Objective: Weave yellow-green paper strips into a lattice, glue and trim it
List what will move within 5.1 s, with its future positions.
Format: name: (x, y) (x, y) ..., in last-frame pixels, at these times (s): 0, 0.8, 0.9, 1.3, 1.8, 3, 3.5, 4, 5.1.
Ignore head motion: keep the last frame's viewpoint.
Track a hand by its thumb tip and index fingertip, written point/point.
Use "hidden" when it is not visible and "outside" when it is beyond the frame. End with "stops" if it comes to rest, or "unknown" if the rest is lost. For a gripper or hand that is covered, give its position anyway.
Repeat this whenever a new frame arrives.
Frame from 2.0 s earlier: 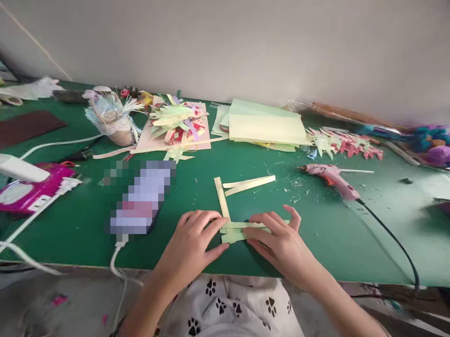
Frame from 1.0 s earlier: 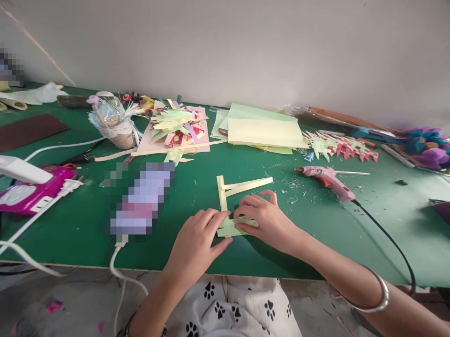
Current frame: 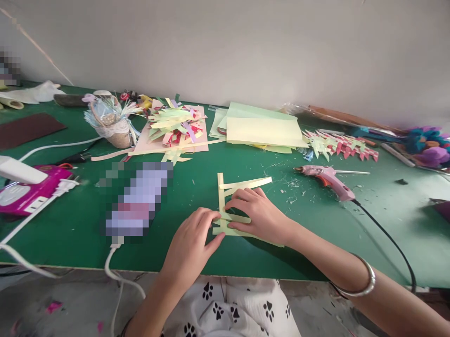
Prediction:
folded light green paper strip: (240, 218) (244, 215) (245, 215) (245, 217) (246, 213) (248, 206) stops
folded light green paper strip: (238, 227) (241, 230) (244, 230) (248, 232) (253, 233) (248, 230) (246, 230) (237, 231) (238, 221)
folded light green paper strip: (246, 234) (252, 233) (253, 234) (258, 241) (260, 242) (259, 242) (257, 248) (254, 247) (244, 230)
left hand: (219, 230)/(222, 221) (220, 230)/(222, 217) (220, 229)/(222, 213) (220, 230)/(222, 222) (220, 229)/(221, 222) (220, 229)/(229, 220) (219, 229)/(228, 218) (219, 229)/(228, 219) (219, 228)/(227, 212)
right hand: (230, 222)/(227, 212) (237, 222)/(231, 207) (239, 220)/(232, 209) (243, 223)/(235, 210) (247, 220)/(238, 210) (259, 230)/(253, 230) (257, 227)/(248, 227) (247, 237)/(249, 252) (265, 224)/(247, 226)

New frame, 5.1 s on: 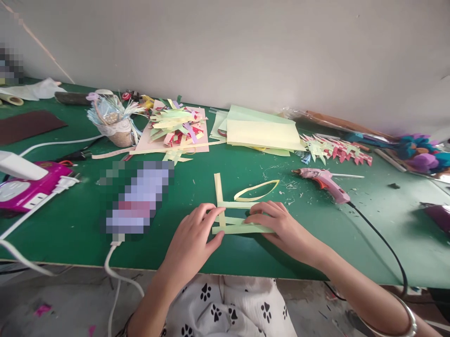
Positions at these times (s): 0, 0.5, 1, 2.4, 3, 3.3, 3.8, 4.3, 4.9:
folded light green paper strip: (238, 221) (238, 223) (236, 223) (231, 224) (227, 222) (226, 222) (230, 226) (233, 227) (234, 229)
folded light green paper strip: (243, 229) (243, 230) (241, 230) (235, 230) (231, 230) (228, 230) (238, 235) stops
left hand: (219, 227)/(227, 212) (220, 229)/(226, 214) (219, 229)/(226, 216) (218, 228)/(224, 221) (169, 204)/(184, 186) (166, 195)/(173, 178) (224, 244)/(235, 231) (224, 239)/(232, 231) (224, 238)/(231, 231)
right hand: (263, 223)/(246, 226) (246, 238)/(237, 223) (238, 232)/(230, 224) (237, 226)/(235, 228) (237, 234)/(231, 230) (238, 234)/(230, 231) (239, 233)/(235, 236) (232, 237)/(242, 241) (240, 227)/(249, 241)

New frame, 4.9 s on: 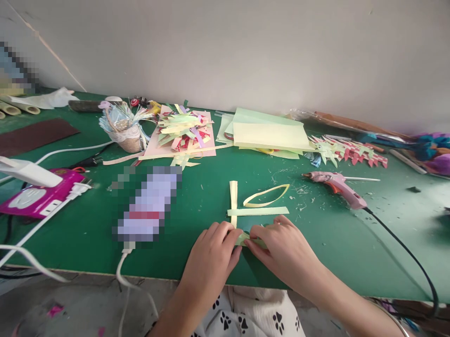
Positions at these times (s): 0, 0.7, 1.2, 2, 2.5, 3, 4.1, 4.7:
folded light green paper strip: (251, 242) (240, 241) (245, 241) (247, 242) (248, 241) (249, 243) (256, 246) (256, 246)
left hand: (235, 245)/(242, 238) (232, 245)/(241, 229) (235, 240)/(240, 232) (233, 238)/(242, 231) (233, 245)/(240, 241) (234, 243)/(239, 247) (232, 245)/(239, 251) (233, 244)/(237, 250)
right hand: (252, 234)/(261, 249) (249, 236)/(251, 247) (254, 233)/(262, 250) (257, 237)/(258, 249) (260, 233)/(262, 249) (257, 236)/(268, 253) (263, 228)/(253, 232) (255, 229)/(248, 231)

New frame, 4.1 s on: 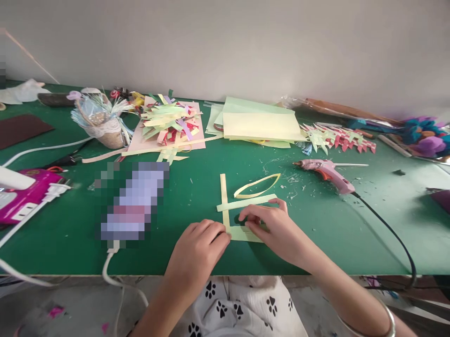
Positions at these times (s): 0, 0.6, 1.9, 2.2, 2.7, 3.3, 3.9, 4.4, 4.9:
folded light green paper strip: (240, 229) (240, 229) (242, 226) (242, 226) (243, 226) (247, 226) (251, 227) (251, 228) (246, 227)
folded light green paper strip: (246, 237) (246, 237) (248, 236) (249, 235) (251, 235) (254, 236) stops
left hand: (222, 238)/(230, 243) (223, 237)/(228, 243) (225, 235)/(233, 222) (225, 235)/(232, 223) (224, 235)/(229, 231) (225, 236)/(230, 236) (225, 236)/(225, 238) stops
right hand: (253, 219)/(244, 224) (245, 221)/(238, 223) (253, 217)/(245, 227) (254, 217)/(247, 226) (254, 215)/(247, 227) (249, 209)/(240, 202) (247, 208)/(243, 209) (252, 205)/(242, 202) (239, 211)/(239, 208)

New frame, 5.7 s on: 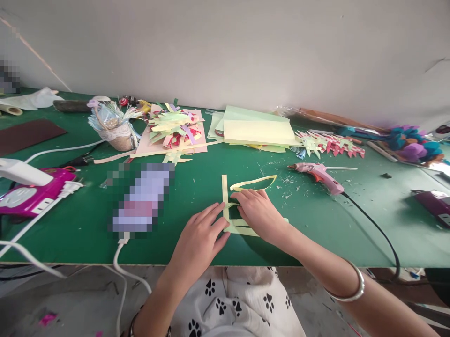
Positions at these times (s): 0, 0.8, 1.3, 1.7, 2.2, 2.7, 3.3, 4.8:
curved folded yellow paper strip: (255, 183) (255, 183) (255, 183) (255, 183) (255, 183) (255, 183) (246, 184) (272, 179)
straight folded yellow paper strip: (225, 198) (225, 197) (225, 197) (225, 197) (224, 197) (224, 185) (225, 197) (226, 196)
folded light green paper strip: (234, 206) (235, 213) (234, 219) (234, 220) (238, 217) (233, 217) (255, 217) (258, 215)
folded light green paper strip: (240, 223) (243, 223) (242, 224) (241, 224) (244, 223) (236, 224) (257, 223) (260, 221)
folded light green paper strip: (247, 231) (255, 232) (255, 232) (255, 232) (255, 233) (245, 231) (259, 233) (261, 229)
right hand: (243, 204)/(234, 203) (238, 208)/(231, 210) (237, 215)/(231, 220) (238, 213)/(230, 219) (236, 201)/(224, 202) (182, 182)/(158, 182) (251, 190)/(241, 179) (280, 185)/(276, 168)

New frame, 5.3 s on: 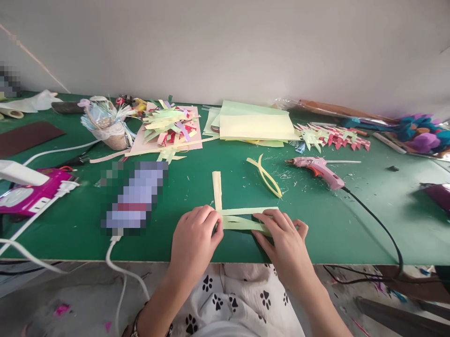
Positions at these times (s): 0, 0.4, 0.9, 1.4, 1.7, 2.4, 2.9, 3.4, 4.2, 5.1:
folded light green paper strip: (248, 211) (243, 212) (231, 213) (247, 210) (247, 211) (246, 212) (230, 211) (238, 209) (270, 208) (244, 210)
folded light green paper strip: (246, 221) (246, 220) (233, 221) (246, 219) (248, 221) (249, 218) (249, 214) (244, 205) (197, 218) (195, 225)
folded light green paper strip: (246, 227) (246, 229) (236, 228) (246, 228) (247, 230) (247, 231) (234, 227) (242, 229) (239, 228) (249, 227)
left hand: (216, 221)/(219, 227) (213, 223)/(219, 227) (226, 229)/(218, 229) (218, 219)/(218, 225) (216, 217)/(217, 227) (215, 218)/(217, 228) (213, 219)/(215, 229) (211, 220)/(217, 226) (223, 221)/(220, 215) (214, 215)/(217, 217)
right hand: (259, 227)/(254, 219) (266, 214)/(255, 216) (242, 210)/(231, 214) (257, 221)/(254, 207) (260, 225)/(264, 209) (261, 220)/(248, 207) (245, 229)/(237, 210) (229, 211)/(220, 211) (214, 214)/(207, 217) (254, 210)/(245, 202)

